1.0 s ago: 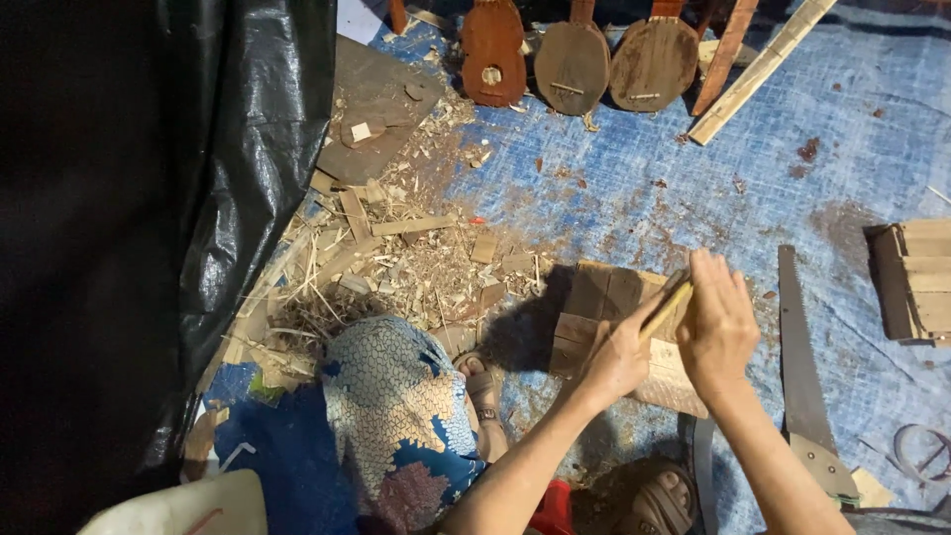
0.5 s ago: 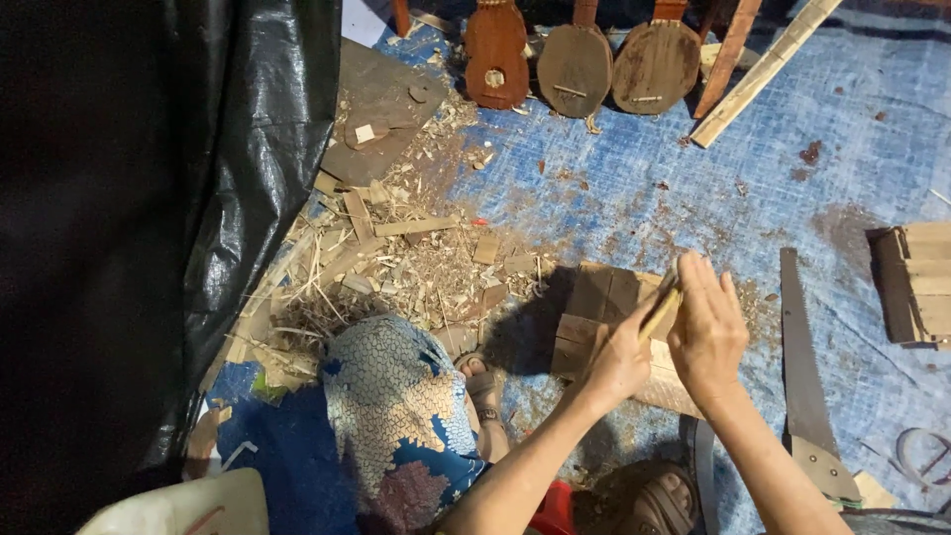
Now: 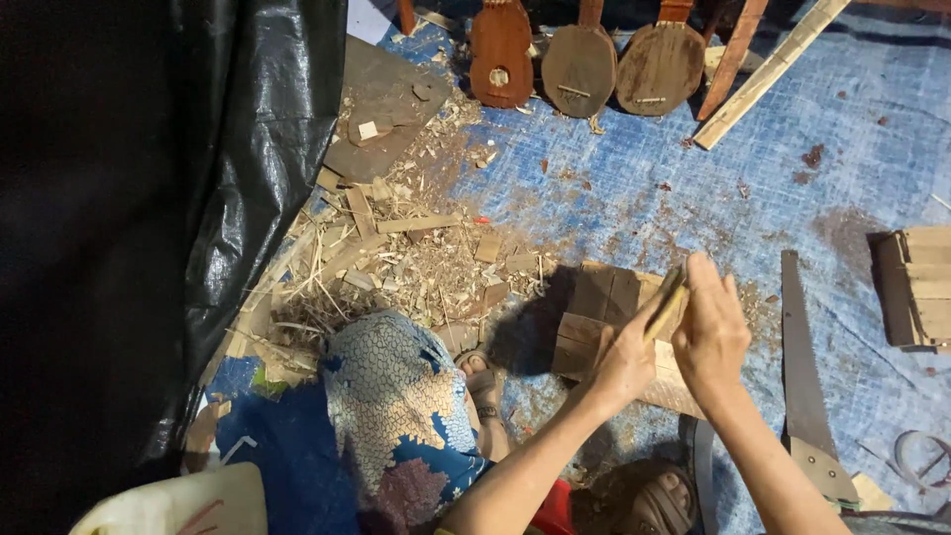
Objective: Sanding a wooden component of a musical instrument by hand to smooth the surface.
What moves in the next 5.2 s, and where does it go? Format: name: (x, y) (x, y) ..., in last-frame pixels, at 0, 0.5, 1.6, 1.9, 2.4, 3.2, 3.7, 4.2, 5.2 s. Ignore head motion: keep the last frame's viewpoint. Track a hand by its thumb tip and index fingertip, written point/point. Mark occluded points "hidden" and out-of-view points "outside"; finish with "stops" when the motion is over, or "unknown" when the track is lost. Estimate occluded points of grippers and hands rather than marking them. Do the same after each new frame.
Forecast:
small piece of sandpaper: (675, 276) (681, 269) (672, 279) (652, 291) (650, 293) (678, 293) (682, 298) (694, 297) (699, 285)
left hand: (652, 342)/(670, 289) (653, 345)/(670, 289) (658, 336)/(662, 301) (650, 336)/(646, 299) (643, 336)/(649, 306) (637, 344)/(667, 299) (629, 340)/(672, 305) (625, 347)/(668, 307) (631, 340)/(667, 301)
right hand: (702, 294)/(692, 254) (702, 293)/(694, 253) (689, 290)/(671, 261) (675, 312)/(660, 277) (671, 305)/(656, 273) (705, 306)/(673, 288) (701, 305)/(684, 291) (716, 303)/(694, 285) (711, 298)/(696, 273)

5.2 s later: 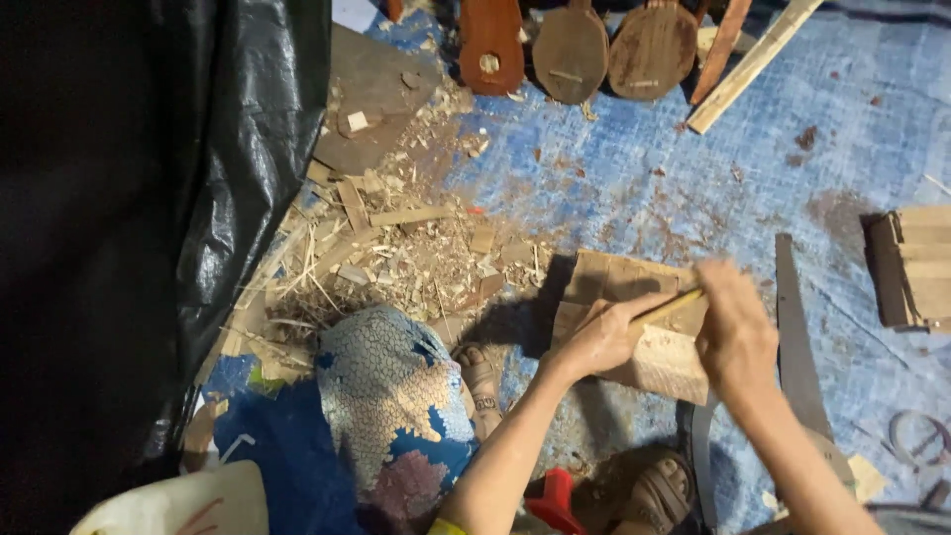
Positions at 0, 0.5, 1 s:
right hand: (713, 287)/(698, 261) (719, 281)/(715, 250) (724, 287)/(707, 249)

